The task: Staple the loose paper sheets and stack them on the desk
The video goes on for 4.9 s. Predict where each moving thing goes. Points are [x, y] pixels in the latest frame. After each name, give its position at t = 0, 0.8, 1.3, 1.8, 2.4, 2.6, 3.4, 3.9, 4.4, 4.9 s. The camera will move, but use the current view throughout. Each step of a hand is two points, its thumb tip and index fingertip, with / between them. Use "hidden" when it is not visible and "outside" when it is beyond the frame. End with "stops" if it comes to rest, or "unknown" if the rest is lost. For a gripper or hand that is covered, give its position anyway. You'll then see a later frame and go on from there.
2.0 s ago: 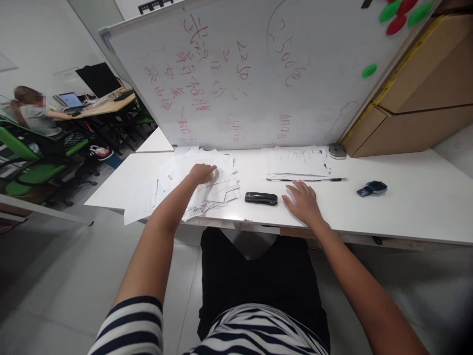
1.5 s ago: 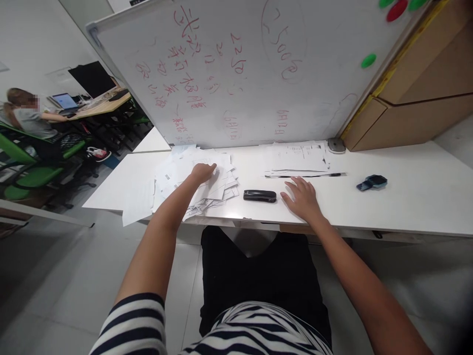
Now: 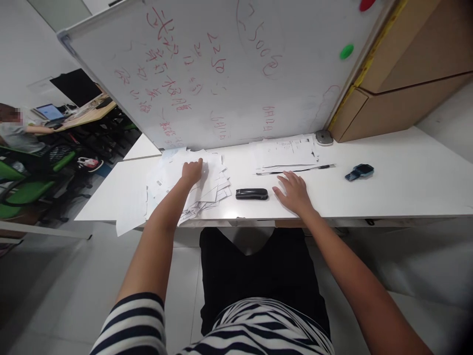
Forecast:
blank white paper sheets: [206, 176] [249, 183] [246, 192] [249, 186] [256, 192] [254, 221] [262, 227] [265, 211] [261, 208] [324, 225]
left hand: [199, 172]/[201, 164] [217, 182]/[218, 187] [237, 198]/[237, 188] [240, 199]/[242, 196] [243, 204]/[244, 197] [228, 195]/[236, 204] [225, 212]/[236, 211] [242, 219]/[243, 213] [243, 216]/[243, 220] [262, 201]/[263, 186]
right hand: [275, 188]/[277, 178] [274, 195]/[275, 171] [266, 198]/[265, 193] [256, 198]/[255, 191] [261, 203]/[259, 198] [262, 219]/[260, 216] [280, 235]/[276, 224] [287, 215]/[283, 214] [277, 215]/[275, 213] [335, 244]/[337, 246]

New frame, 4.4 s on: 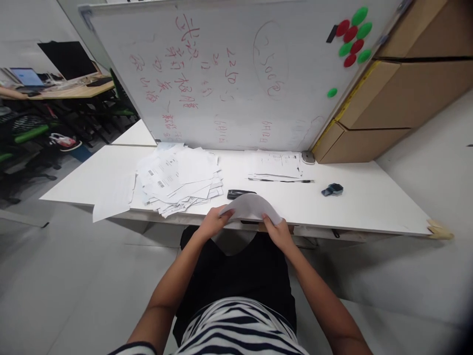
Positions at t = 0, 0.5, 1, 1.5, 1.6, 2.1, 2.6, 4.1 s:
black stapler: [239, 194] [250, 196] stops
blank white paper sheets: [251, 207] [302, 228] [283, 227] [276, 225] [276, 226] [273, 223] stops
left hand: [234, 212]/[233, 216] [252, 201]/[254, 189] [249, 202]/[253, 192] [244, 199]/[252, 194] [244, 199]/[252, 194] [244, 200]/[254, 195] [257, 179]/[254, 183] [261, 177]/[258, 185]
right hand: [264, 215]/[262, 213] [309, 245]/[310, 248] [297, 241]/[296, 246] [289, 237]/[289, 241] [289, 236]/[289, 241] [287, 233]/[286, 236] stops

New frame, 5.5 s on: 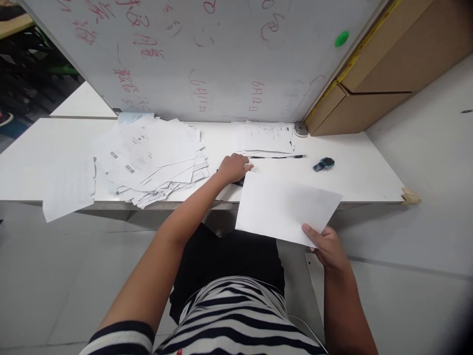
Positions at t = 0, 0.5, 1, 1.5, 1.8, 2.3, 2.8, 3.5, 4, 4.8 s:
black stapler: [239, 181] [236, 182] [239, 180] [240, 181] [240, 181] [240, 181] [229, 179] [232, 174] [232, 174] [242, 166]
blank white paper sheets: [285, 206] [282, 209] [286, 189] [264, 139] [260, 141] [265, 139] stops
left hand: [252, 166]/[248, 165] [251, 166]/[250, 162] [248, 161]/[246, 160] [244, 156]/[240, 166] [244, 157]/[240, 166] [243, 156]/[241, 164] [199, 135]/[208, 143] [184, 155]/[182, 154] [191, 162]/[185, 157] [171, 151]/[173, 159]
right hand: [302, 225]/[306, 235] [299, 226]/[302, 235] [302, 203]/[302, 204] [281, 142]/[281, 142] [280, 144]/[282, 142] [260, 152]/[266, 138] [236, 182]/[236, 172] [238, 180]/[239, 170] [239, 180]/[239, 170] [247, 173]/[250, 165]

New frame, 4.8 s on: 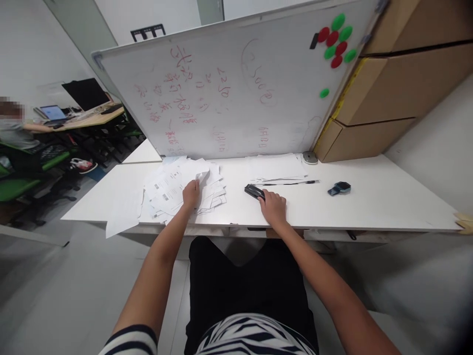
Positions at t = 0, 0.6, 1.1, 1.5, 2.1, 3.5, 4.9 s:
black stapler: [255, 191] [270, 188] [271, 190] [271, 190] [271, 190] [271, 190] [249, 214]
white paper sheets with printed title: [202, 183] [238, 199] [234, 210] [251, 200] [251, 204] [277, 221] [289, 245]
left hand: [197, 181]/[199, 187] [218, 198]/[214, 204] [213, 204]/[215, 201] [218, 204]/[223, 198] [225, 208]/[230, 202] [250, 215]/[252, 213] [251, 222]/[245, 213]
right hand: [260, 197]/[262, 191] [276, 192]/[281, 186] [267, 219]/[259, 206] [273, 210]/[271, 208] [266, 206]/[266, 201] [294, 236]/[294, 235] [307, 254]/[303, 258]

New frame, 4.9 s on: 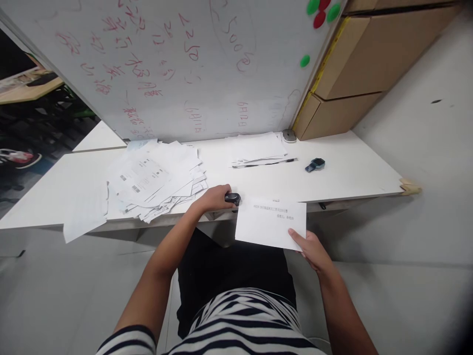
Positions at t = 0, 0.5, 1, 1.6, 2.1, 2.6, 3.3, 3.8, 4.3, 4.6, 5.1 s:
white paper sheets with printed title: [271, 223] [267, 224] [265, 224] [262, 222] [265, 220] [265, 215] [264, 219] [286, 212] [281, 215] [275, 212] [266, 164]
left hand: [235, 206]/[228, 197] [232, 210]/[231, 198] [235, 190]/[230, 199] [234, 189]/[231, 196] [245, 181]/[244, 178] [247, 186]/[246, 183] [234, 204]/[234, 197] [234, 199]/[230, 195] [232, 203]/[230, 197] [232, 202]/[230, 196] [231, 196]/[228, 192]
right hand: [288, 229]/[284, 232] [283, 229]/[280, 230] [282, 228]/[278, 231] [277, 227]/[277, 233] [286, 223]/[284, 223] [291, 221]/[287, 220] [289, 221]/[285, 217] [312, 222]/[311, 213] [305, 222]/[302, 213] [299, 220]/[298, 213] [288, 164]/[288, 164]

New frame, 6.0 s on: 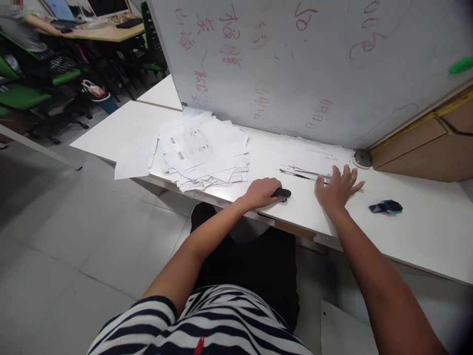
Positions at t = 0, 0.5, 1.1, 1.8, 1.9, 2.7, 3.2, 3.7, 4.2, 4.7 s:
white paper sheets with barcodes: [188, 144] [188, 144] [184, 147] [188, 147] [188, 147] [189, 143] [209, 143] [259, 225] [272, 230] [290, 206]
left hand: [280, 198]/[277, 191] [252, 163]/[249, 156] [201, 158]/[196, 150] [202, 165]/[198, 144] [203, 165]/[202, 145] [201, 156]/[207, 144] [207, 148]/[199, 127] [234, 212]/[238, 196] [241, 217]/[249, 213] [262, 203]/[267, 200]
right hand: [319, 177]/[330, 166] [322, 176]/[331, 169] [321, 177]/[326, 172] [322, 177]/[326, 173] [322, 177]/[326, 173] [324, 177]/[326, 172] [323, 176]/[327, 172] [295, 226]/[278, 216] [291, 240]/[283, 239] [296, 213]/[291, 211]

